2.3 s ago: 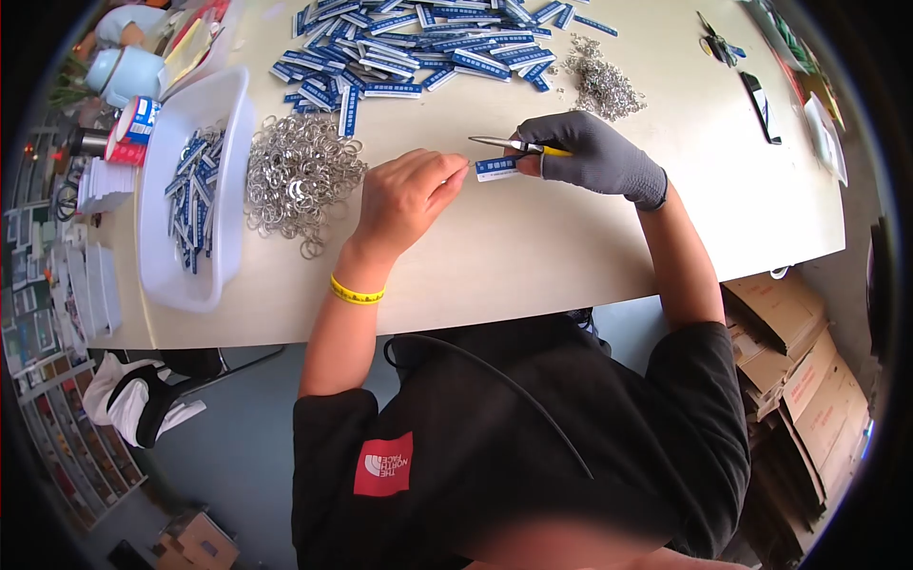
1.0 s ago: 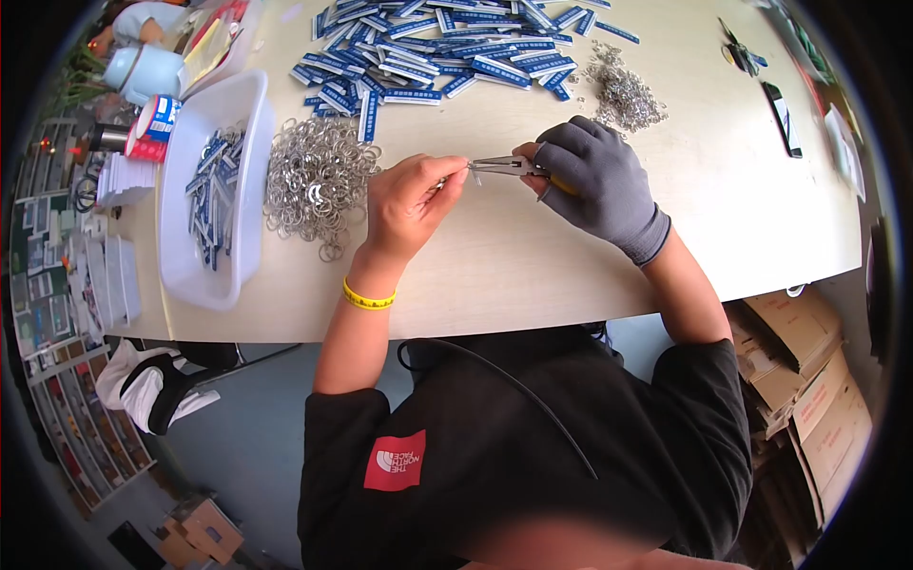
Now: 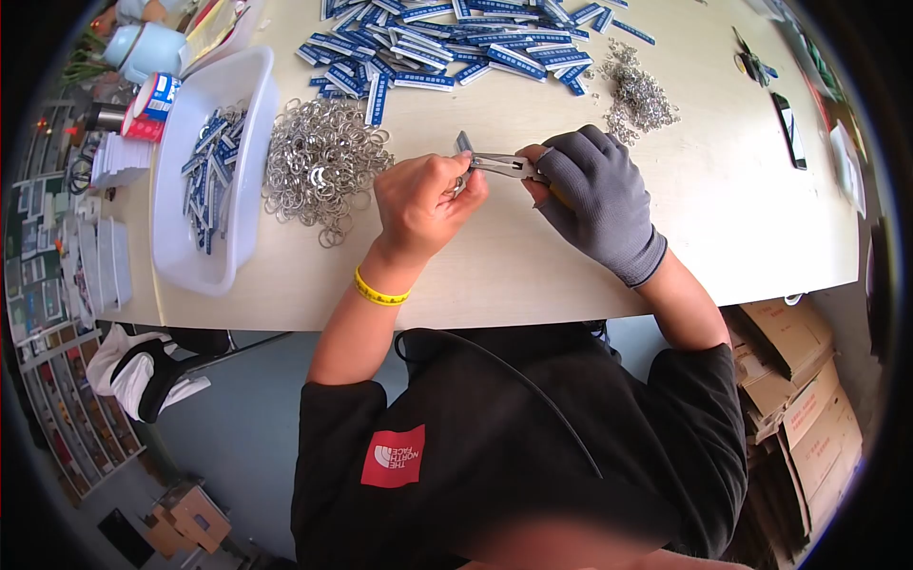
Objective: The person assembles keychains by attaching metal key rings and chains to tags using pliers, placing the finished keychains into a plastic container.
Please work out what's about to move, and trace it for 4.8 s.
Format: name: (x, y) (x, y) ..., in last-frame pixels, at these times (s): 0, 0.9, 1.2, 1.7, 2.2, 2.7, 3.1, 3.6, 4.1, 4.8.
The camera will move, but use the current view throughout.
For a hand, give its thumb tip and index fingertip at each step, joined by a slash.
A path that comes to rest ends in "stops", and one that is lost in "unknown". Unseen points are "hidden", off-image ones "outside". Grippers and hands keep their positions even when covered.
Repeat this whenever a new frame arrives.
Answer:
yellow-handled needle-nose pliers: (521, 167) (530, 176) (525, 162) (534, 156) (538, 153) (531, 160) (528, 155) (524, 155) (523, 157) (514, 172)
blue and white tag: (464, 145) (482, 143) (479, 146) hidden hidden hidden hidden hidden hidden hidden
left hand: (479, 168)/(466, 166) (488, 176)/(471, 176) (470, 156)/(459, 147) (162, 180)/(103, 143) unknown

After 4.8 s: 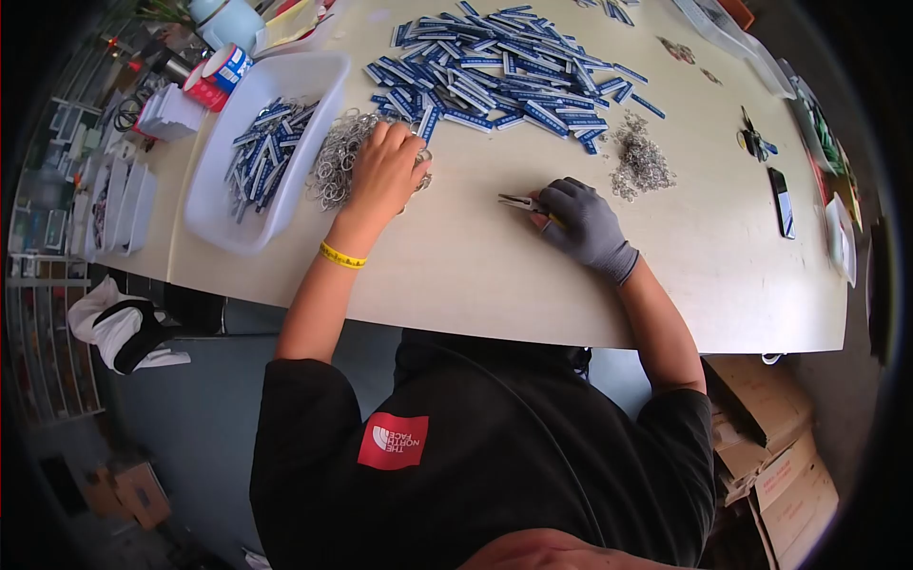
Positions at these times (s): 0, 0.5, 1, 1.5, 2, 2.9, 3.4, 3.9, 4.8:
yellow-handled needle-nose pliers: (529, 205) (573, 165) (571, 176) (558, 192) (598, 113) (565, 164) (560, 170) (575, 166) (601, 105)
metal key ring with chain: hidden (512, 153) (548, 179) (543, 198) (545, 201) (536, 174) (535, 181) (542, 175) (505, 176)
left hand: (423, 160)/(422, 148) (497, 143)/(503, 144) (531, 167)/(537, 168) (551, 212)/(552, 184) (540, 195)/(538, 189) (528, 173)/(532, 167) (529, 182)/(531, 172) (539, 186)/(538, 172) (524, 173)/(521, 166)
right hand: (542, 219)/(541, 206) (566, 177)/(544, 167) (564, 182)/(546, 181) (565, 207)/(566, 190) (585, 122)/(583, 115) (553, 181)/(551, 166) (549, 187)/(554, 168) (558, 177)/(565, 157) (590, 115)/(594, 100)

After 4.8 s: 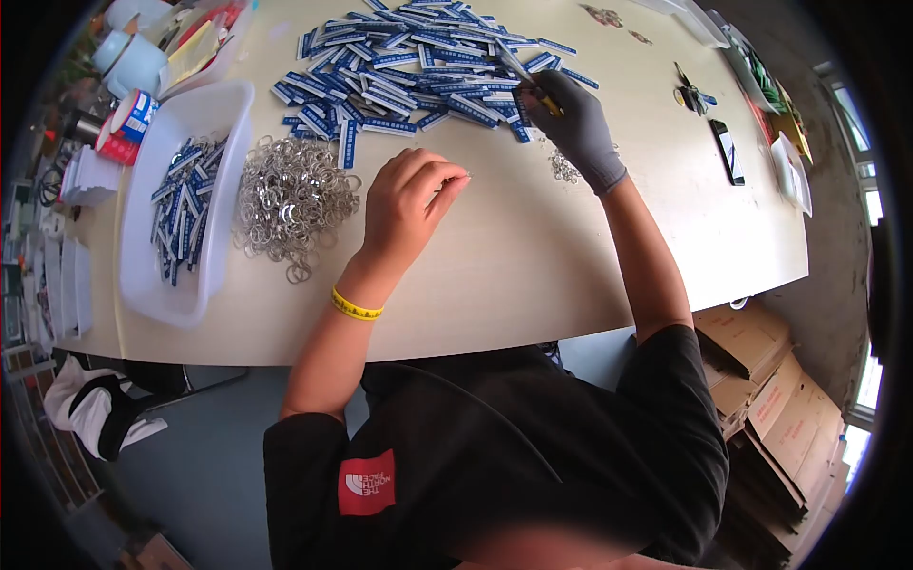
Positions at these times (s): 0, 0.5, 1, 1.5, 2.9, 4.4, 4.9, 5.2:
yellow-handled needle-nose pliers: (534, 88) (551, 136) (536, 137) (511, 189) (501, 193) (509, 193) stops
metal key ring with chain: (439, 187) hidden hidden hidden hidden (475, 189) (467, 190) (467, 192)
blue and white tag: hidden (506, 159) (501, 171) (466, 197) (438, 170) (460, 194) stops
left hand: (459, 180)/(455, 174) (470, 191)/(465, 185) (467, 192)/(470, 186) (461, 186)/(460, 176) (454, 192)/(460, 186) stops
right hand: (523, 102)/(525, 84) (530, 142)/(525, 128) (518, 164)/(518, 156) (519, 198)/(522, 183) (512, 208)/(513, 187) stops

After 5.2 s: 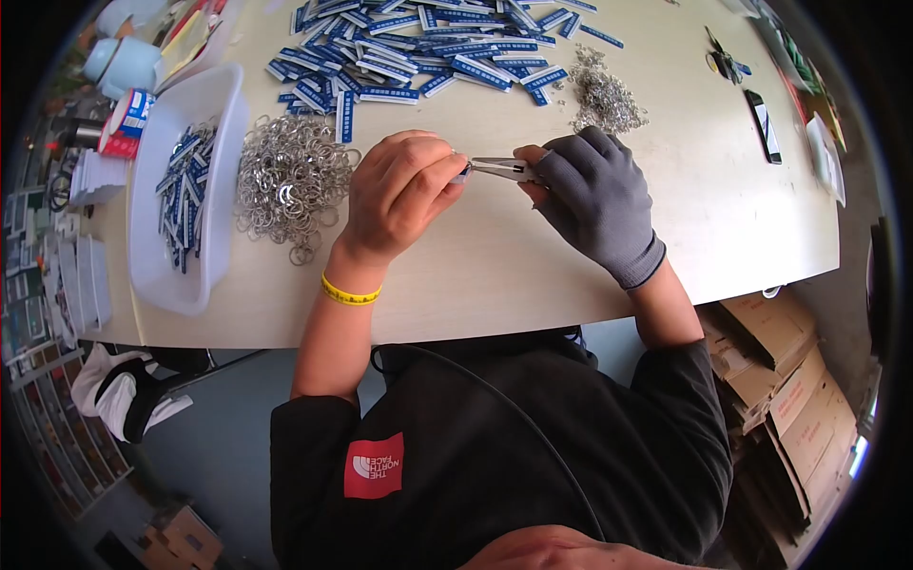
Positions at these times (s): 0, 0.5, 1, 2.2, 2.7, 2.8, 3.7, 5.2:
yellow-handled needle-nose pliers: (519, 170) (522, 173) (567, 151) (528, 153) (526, 158) (515, 169) (650, 99) (497, 77)
blue and white tag: (461, 174) (275, 156) (149, 166) hidden hidden hidden hidden hidden
metal key ring with chain: hidden hidden hidden (352, 156) (468, 184) (470, 199) (462, 184) (431, 197)
left hand: (457, 168)/(463, 157) (465, 180)/(474, 171) (160, 154)/(148, 146) (349, 163)/(355, 151) (472, 194)/(462, 155) (475, 210)/(474, 175) (472, 187)/(476, 183) (452, 187)/(448, 182)
right hand: (529, 185)/(528, 159) (536, 185)/(536, 165) (565, 196)/(523, 125) (509, 186)/(479, 157) (504, 191)/(492, 190) (500, 199)/(495, 181) (651, 107)/(648, 105) (489, 88)/(496, 71)

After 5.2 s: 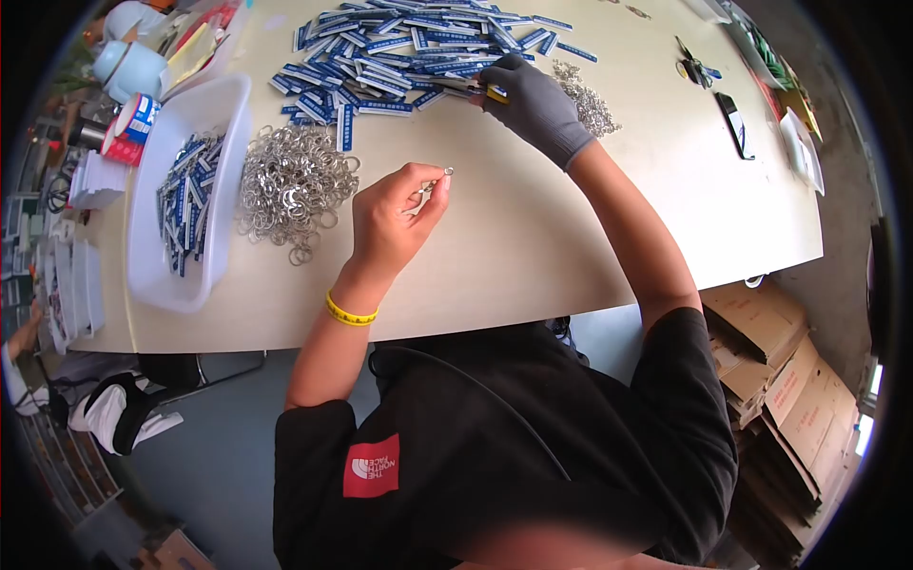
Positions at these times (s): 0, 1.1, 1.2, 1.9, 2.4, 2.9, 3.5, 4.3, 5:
yellow-handled needle-nose pliers: (482, 90) (496, 163) (500, 166) (499, 173) (493, 173) (497, 178) (519, 156) (511, 179) (516, 151)
blue and white tag: hidden (476, 171) (479, 173) (451, 173) (427, 164) (432, 165) (202, 164) hidden hidden
left hand: (445, 182)/(442, 177) (446, 188)/(446, 184) (449, 188)/(450, 182) (447, 186)/(441, 177) (437, 181)/(438, 175) (438, 186)/(442, 185) (219, 146)/(210, 145) (280, 167)/(278, 158) (433, 133)/(436, 116)
right hand: (475, 100)/(481, 84) (497, 177)/(499, 154) (503, 185)/(506, 161) (505, 184)/(510, 168) (502, 182)/(503, 163) (512, 187)/(514, 171) (526, 168)/(526, 151) (524, 188)/(518, 173) (515, 167)/(494, 145)

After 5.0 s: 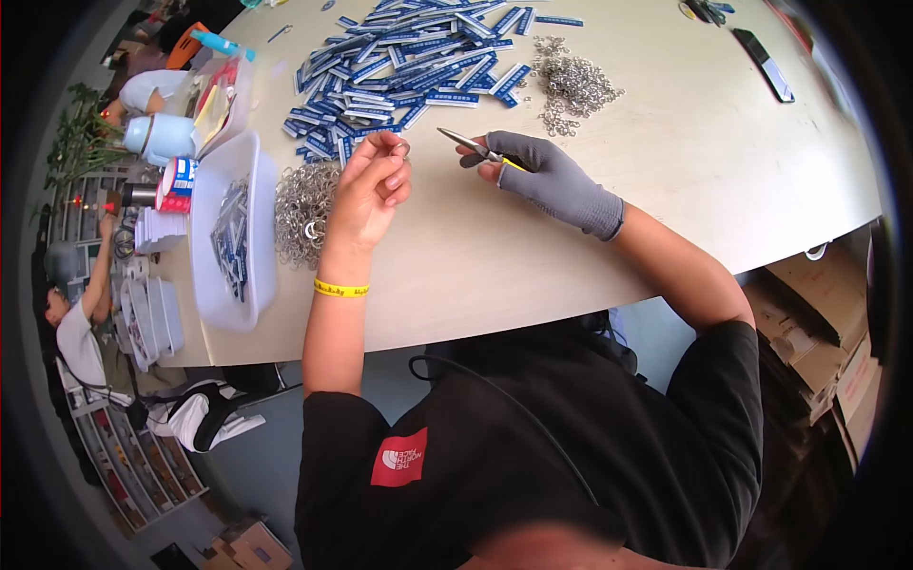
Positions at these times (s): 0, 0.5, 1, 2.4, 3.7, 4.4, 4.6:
yellow-handled needle-nose pliers: (485, 152) (490, 151) (501, 142) (471, 170) (470, 143) (471, 151) (475, 153)
metal key ring with chain: (401, 151) (462, 170) (459, 192) (442, 197) hidden hidden hidden
left hand: (397, 157)/(398, 140) (458, 183)/(452, 161) (468, 200)/(468, 195) (447, 197)/(444, 195) (434, 191)/(428, 193) (442, 205)/(436, 201) (442, 206)/(437, 207)
right hand: (481, 172)/(466, 151) (477, 176)/(473, 176) (511, 152)/(508, 134) (457, 191)/(462, 168) (470, 164)/(469, 150) (473, 173)/(469, 157) (478, 176)/(475, 159)

